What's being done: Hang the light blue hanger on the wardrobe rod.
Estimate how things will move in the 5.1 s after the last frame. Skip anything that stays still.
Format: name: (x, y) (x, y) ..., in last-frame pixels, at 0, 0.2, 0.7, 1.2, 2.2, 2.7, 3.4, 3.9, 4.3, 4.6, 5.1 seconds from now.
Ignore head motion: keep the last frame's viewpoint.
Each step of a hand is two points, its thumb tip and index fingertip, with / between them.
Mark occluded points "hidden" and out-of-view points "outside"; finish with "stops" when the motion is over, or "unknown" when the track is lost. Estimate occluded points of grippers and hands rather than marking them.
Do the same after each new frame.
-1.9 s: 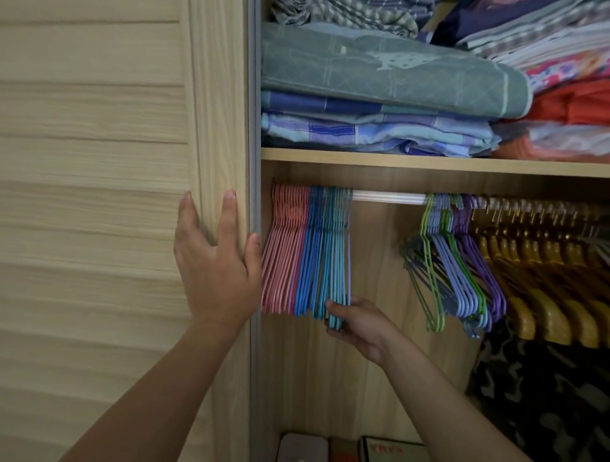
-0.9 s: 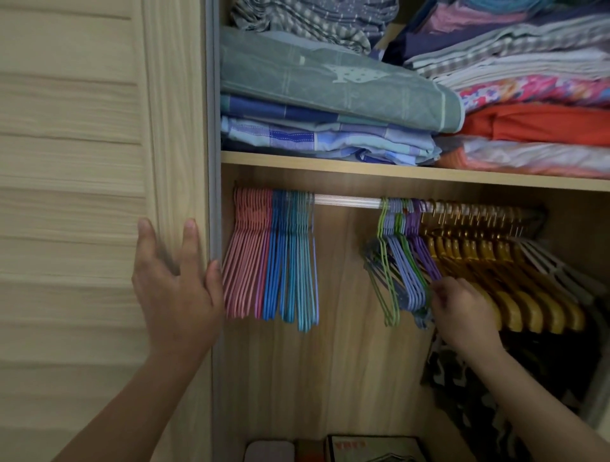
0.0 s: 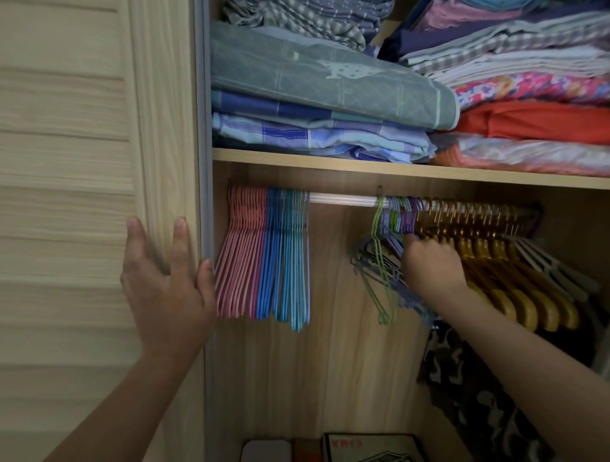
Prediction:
light blue hanger: (383, 262) (378, 273) outside outside outside (439, 457) (342, 251) (304, 255) (302, 269) stops
left hand: (201, 256)/(172, 218) (200, 256)/(171, 219) (203, 381)/(177, 338) outside outside (347, 432)/(337, 409) (209, 219)/(171, 162) (205, 227)/(175, 168) stops
right hand: (415, 258)/(410, 258) (412, 257)/(407, 257) (428, 428)/(430, 449) outside outside outside (345, 269)/(332, 274) (311, 276)/(305, 277) (390, 292)/(387, 289) (402, 290)/(408, 281) (414, 271)/(411, 275)

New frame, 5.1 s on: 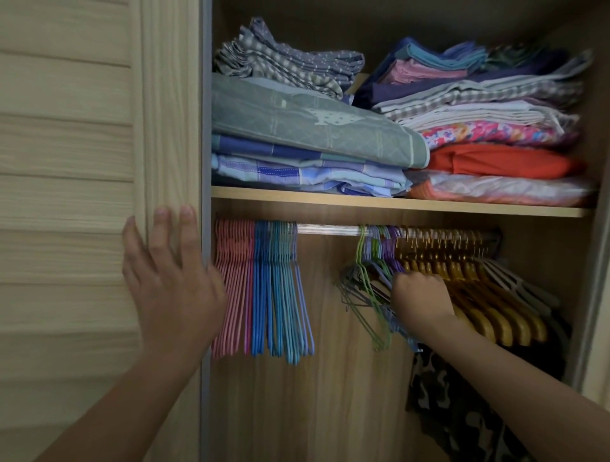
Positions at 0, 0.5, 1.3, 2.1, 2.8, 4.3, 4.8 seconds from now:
light blue hanger: (379, 281) (372, 339) outside outside outside (321, 285) (311, 290)
left hand: (204, 263)/(176, 209) (202, 261)/(174, 210) outside outside outside (209, 260)/(223, 236) (212, 257)/(228, 232)
right hand: (401, 295)/(399, 299) (389, 297)/(388, 300) outside outside outside (340, 302)/(322, 303) (325, 312)/(311, 318)

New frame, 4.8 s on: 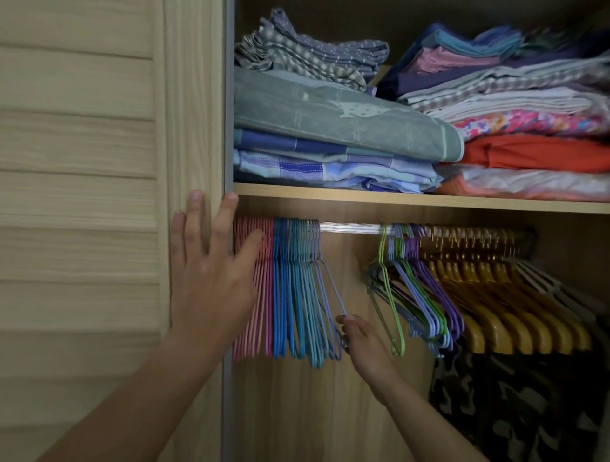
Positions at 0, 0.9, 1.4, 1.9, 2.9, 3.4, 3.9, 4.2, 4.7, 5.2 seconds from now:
light blue hanger: (332, 291) (324, 304) stops
light blue hanger: hidden (406, 282) (392, 302) outside outside outside outside (367, 449) (351, 293) (333, 290)
left hand: (235, 258)/(251, 231) (237, 264)/(248, 245) (236, 281)/(244, 271) outside outside outside outside (311, 458)/(326, 451) (244, 243)/(210, 186) (231, 258)/(235, 201)
right hand: (349, 316)/(334, 321) (431, 309)/(426, 307) (413, 289)/(409, 289) outside outside outside outside outside (401, 328)/(378, 329) (355, 307)/(342, 311)

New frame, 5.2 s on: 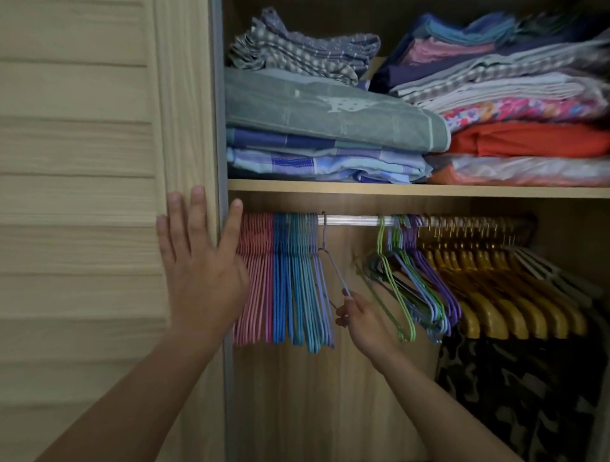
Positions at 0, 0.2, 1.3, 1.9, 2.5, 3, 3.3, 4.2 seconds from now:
light blue hanger: hidden hidden (409, 271) (388, 288) outside outside outside outside
left hand: (226, 249)/(228, 196) (225, 249)/(230, 196) (226, 251)/(238, 216) (230, 245)/(239, 227) (247, 331)/(249, 283) outside outside outside
right hand: (349, 294)/(337, 299) (339, 293)/(330, 292) (428, 304)/(426, 302) (411, 279)/(408, 274) (426, 429)/(438, 446) outside outside outside

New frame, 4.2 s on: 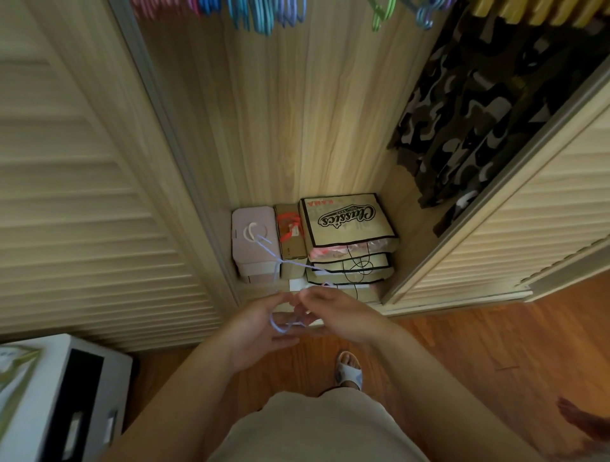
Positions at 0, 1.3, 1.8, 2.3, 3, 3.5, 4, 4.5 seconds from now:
light blue hanger: (291, 271) (341, 56) outside outside outside stops
light blue hanger: hidden hidden hidden hidden outside outside outside (357, 205)
left hand: (289, 294)/(302, 300) outside unknown
right hand: (301, 289)/(291, 305) (386, 74)/(361, 86) outside outside outside outside outside (408, 145)/(413, 148)

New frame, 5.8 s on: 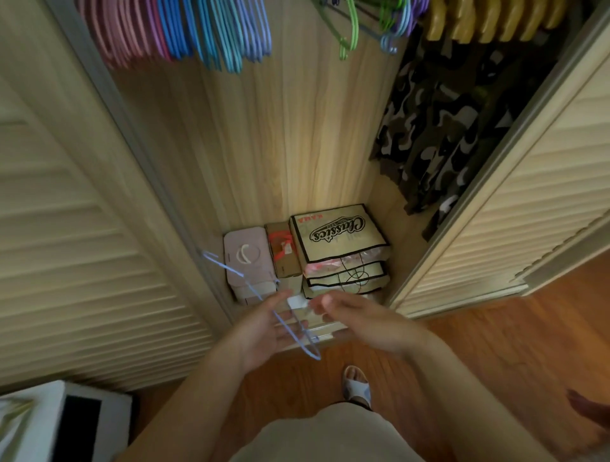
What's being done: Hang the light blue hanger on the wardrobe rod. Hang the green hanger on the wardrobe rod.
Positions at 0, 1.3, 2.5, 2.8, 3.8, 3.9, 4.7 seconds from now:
light blue hanger: (272, 310) outside outside stops
green wire hanger: (343, 24) (343, 24) (343, 24) outside outside outside outside
green wire hanger: (351, 24) (351, 24) (351, 24) outside outside outside outside
right hand: (325, 297)/(314, 303) outside outside outside outside outside outside

